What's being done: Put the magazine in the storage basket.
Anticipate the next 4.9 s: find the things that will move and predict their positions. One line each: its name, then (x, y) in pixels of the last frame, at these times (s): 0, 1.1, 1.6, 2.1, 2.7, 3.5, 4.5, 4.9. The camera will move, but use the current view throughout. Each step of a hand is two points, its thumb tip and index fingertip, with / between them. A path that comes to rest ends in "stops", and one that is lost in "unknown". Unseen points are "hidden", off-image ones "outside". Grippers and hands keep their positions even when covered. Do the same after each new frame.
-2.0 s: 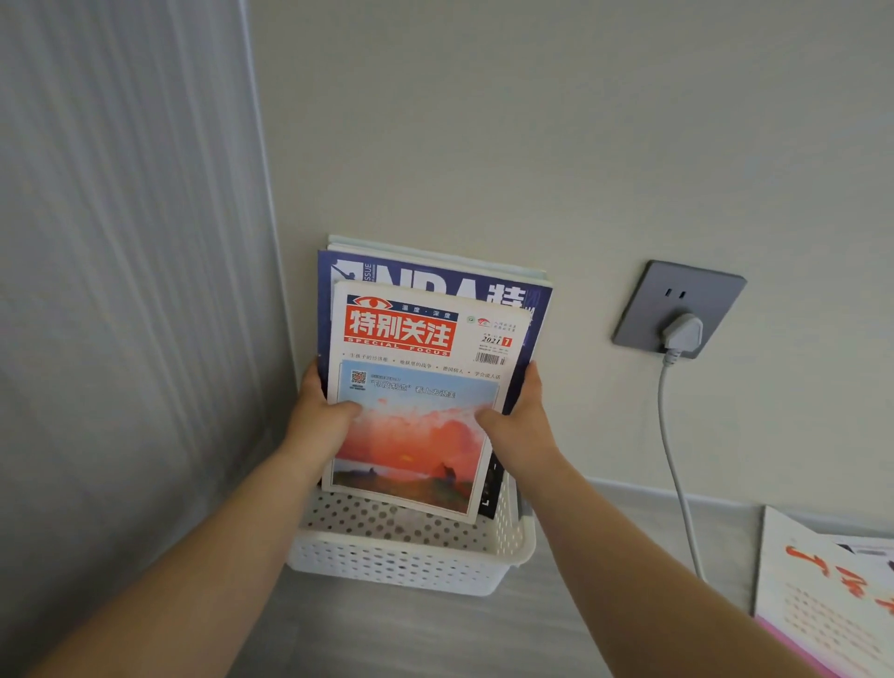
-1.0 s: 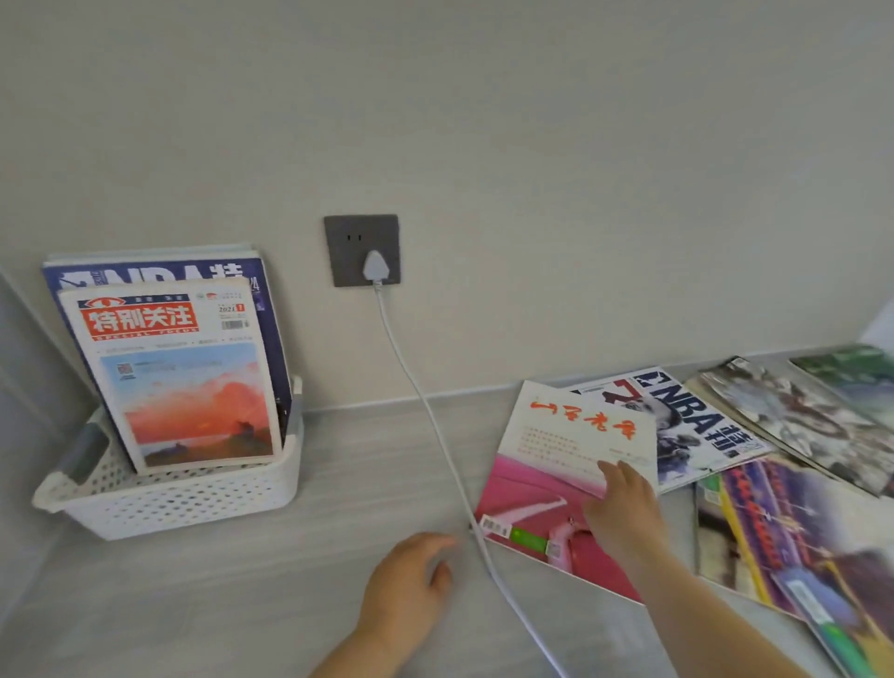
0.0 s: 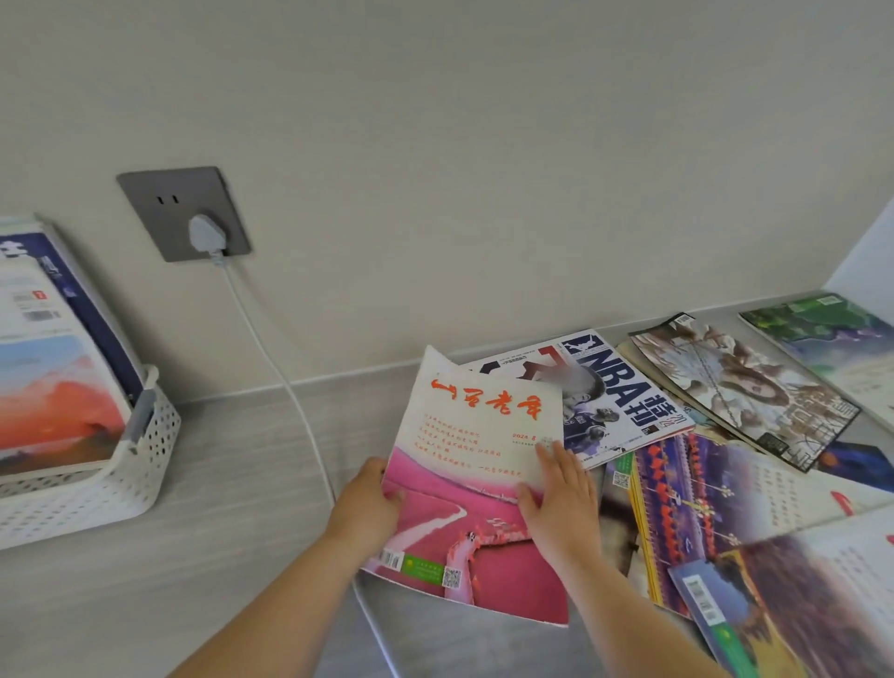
pink and white magazine: (472, 489) (165, 340) (28, 312) (121, 366) (129, 360) (66, 366) stops
white NBA magazine with large 3: (594, 398) (594, 398) (594, 398) (594, 398) (594, 398) (594, 398) (536, 434) (529, 449)
left hand: (394, 486)/(400, 466) outside outside outside outside (218, 537)/(213, 548) (489, 392)/(456, 363) (467, 416)/(450, 396)
right hand: (515, 476)/(537, 434) (125, 335)/(88, 313) outside (71, 344)/(107, 291) (65, 360)/(82, 293) (418, 458)/(412, 433) (602, 449)/(633, 416) (607, 446)/(644, 418)

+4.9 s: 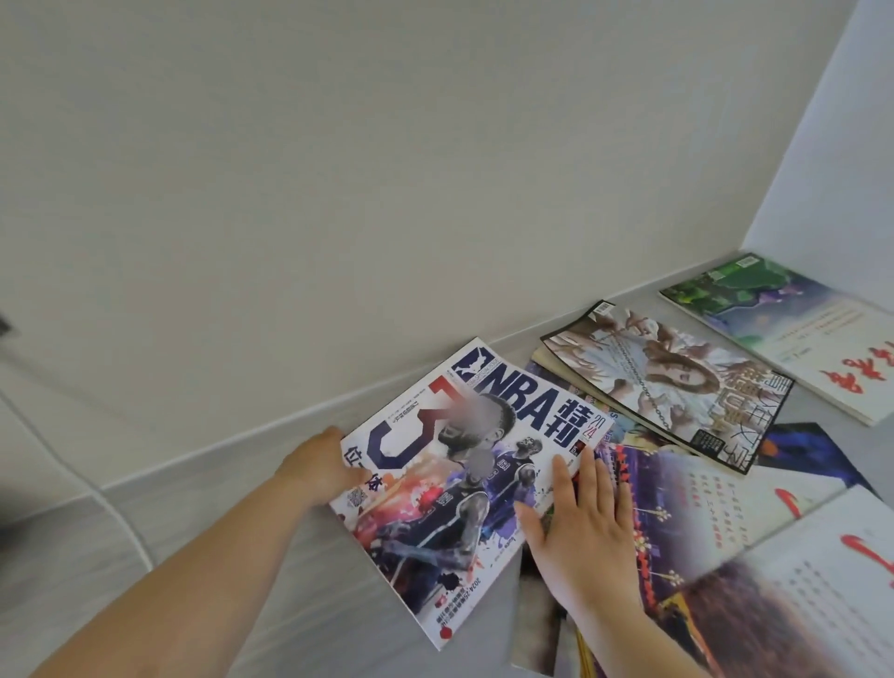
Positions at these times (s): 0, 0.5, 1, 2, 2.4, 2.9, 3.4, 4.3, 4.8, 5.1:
white NBA magazine with large 3: (461, 482) (452, 455) (232, 411) outside outside outside outside stops
white magazine with autumn forest cover: (796, 601) (796, 601) (796, 601) (796, 601) (796, 601) (796, 601) (796, 601) (796, 601) outside (792, 671)
left hand: (366, 471)/(347, 449) (263, 525)/(252, 548) outside outside outside outside outside outside/(535, 639) (710, 675)/(656, 576) (706, 672)/(698, 673)
right hand: (520, 488)/(564, 440) (532, 469)/(554, 449) (145, 438)/(84, 469) outside outside outside outside (777, 610)/(796, 556) (767, 608)/(782, 548) (822, 610)/(871, 553)

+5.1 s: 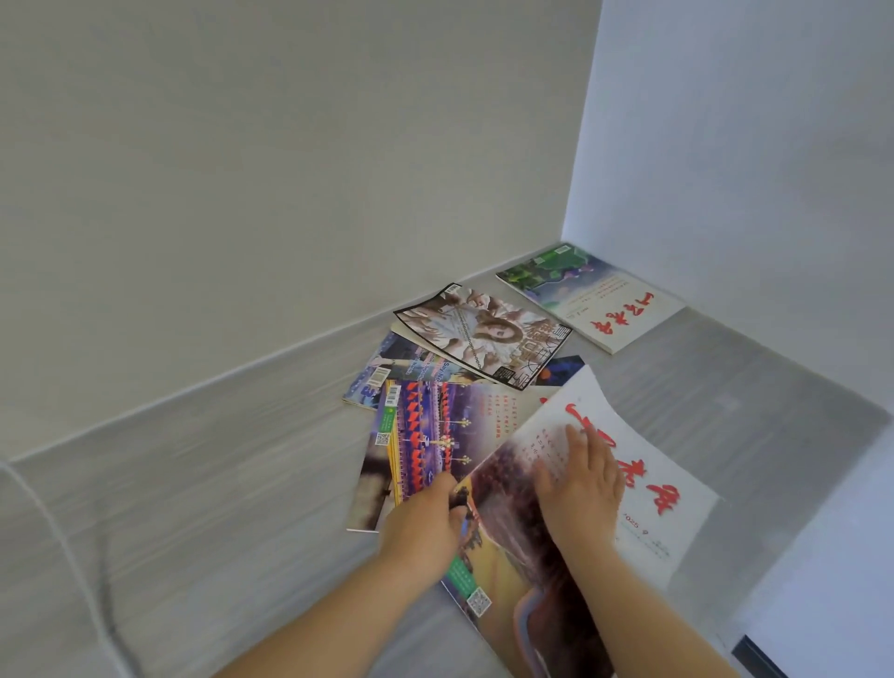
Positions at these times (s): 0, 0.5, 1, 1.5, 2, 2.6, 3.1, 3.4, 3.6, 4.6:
white magazine with autumn forest cover: (566, 524) (402, 449) outside outside outside outside outside stops
white magazine with purple lantern cover: (454, 426) (454, 426) (454, 426) (454, 426) (454, 426) (454, 426) (454, 426) (454, 426) (454, 426) (472, 465)
left hand: (459, 497)/(454, 498) (269, 507)/(266, 504) outside outside outside outside outside outside outside (415, 433)/(398, 385)
right hand: (539, 456)/(570, 419) (507, 398)/(502, 375) outside outside outside outside outside (79, 490)/(43, 479) (302, 471)/(293, 452) (516, 455)/(536, 422)

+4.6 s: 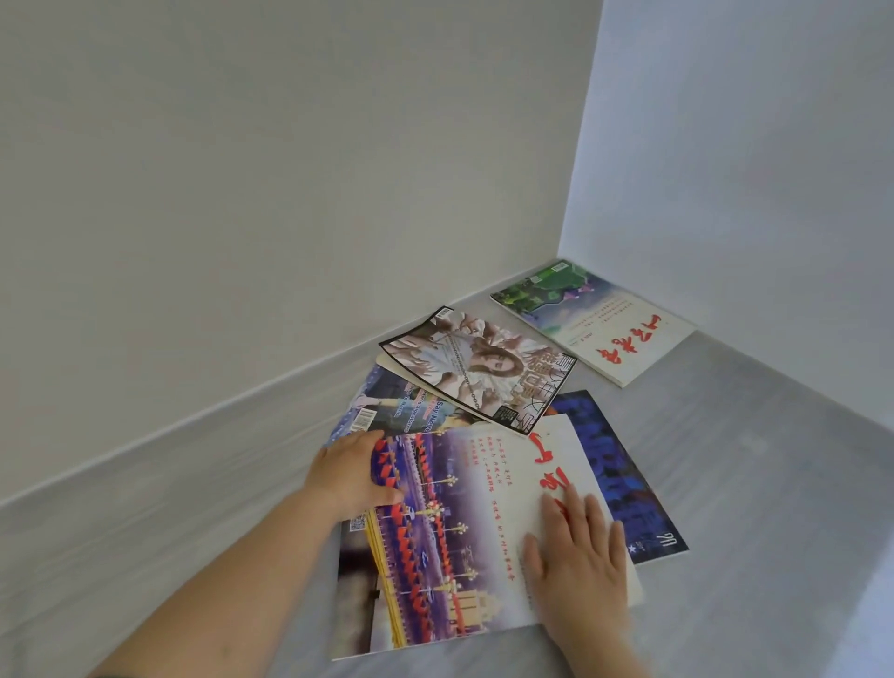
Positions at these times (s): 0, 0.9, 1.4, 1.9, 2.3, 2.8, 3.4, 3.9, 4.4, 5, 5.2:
white magazine with purple lantern cover: (475, 531) (310, 553) outside outside outside outside outside outside stops
left hand: (407, 492)/(386, 431) (102, 606)/(13, 671) outside unknown
right hand: (526, 520)/(546, 476) (445, 518)/(457, 492) outside outside outside outside outside outside (385, 507)/(402, 467) (555, 466)/(581, 435) (558, 467)/(578, 435)

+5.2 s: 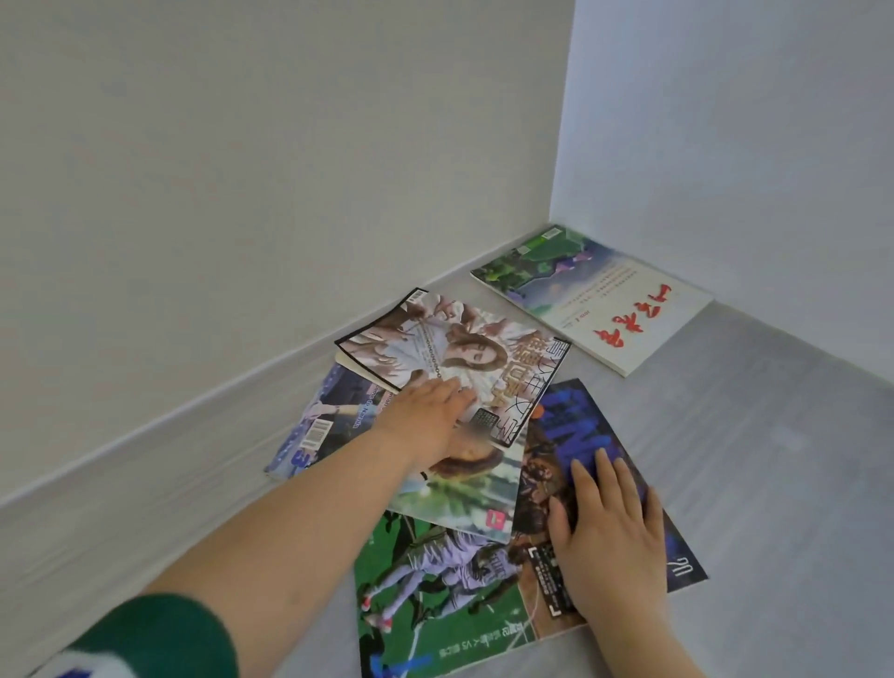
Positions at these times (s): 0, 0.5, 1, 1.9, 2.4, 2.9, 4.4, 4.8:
black-bordered magazine with chained girl: (454, 361) (448, 368) (435, 486) (407, 534) outside hidden outside outside
left hand: (472, 430)/(476, 377) (445, 426)/(470, 395) (466, 480)/(458, 440) (333, 480)/(310, 470) outside unknown
right hand: (547, 486)/(571, 442) (558, 488)/(583, 441) (523, 520)/(547, 456) (525, 515)/(565, 448) (75, 589)/outside unknown

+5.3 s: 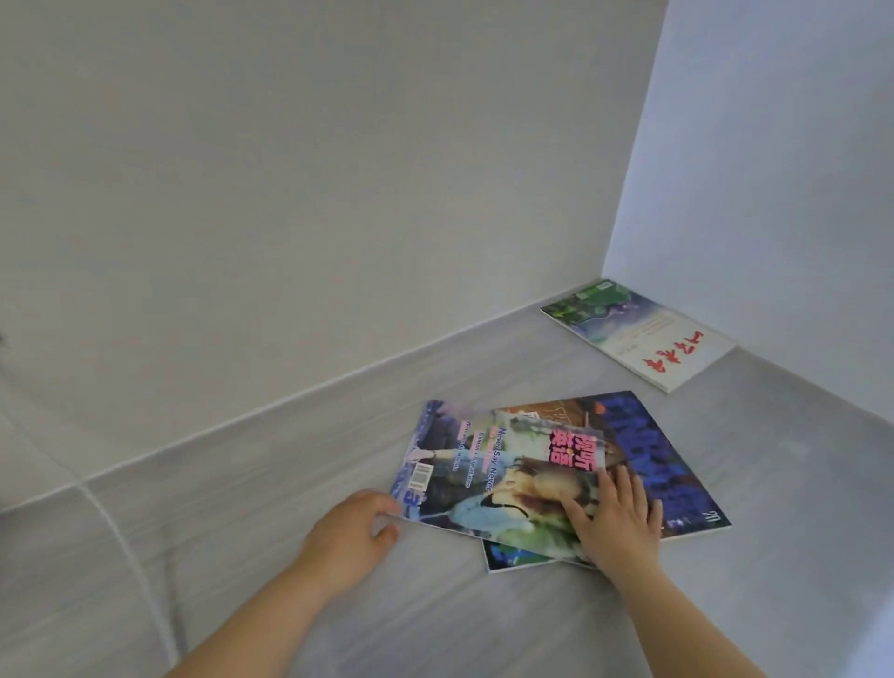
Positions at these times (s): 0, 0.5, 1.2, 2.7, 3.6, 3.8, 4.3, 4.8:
English magazine with woman in blue: (496, 478) (510, 487) (493, 479) outside outside outside hidden hidden
left hand: (393, 518)/(401, 501) (487, 440)/(481, 388) (447, 407)/(445, 402) outside outside outside (271, 544)/(266, 568) (482, 469)/(472, 423)
right hand: (565, 488)/(603, 455) (562, 471)/(582, 435) (553, 480)/(592, 437) outside outside outside (523, 490)/(532, 464) (603, 473)/(631, 450)

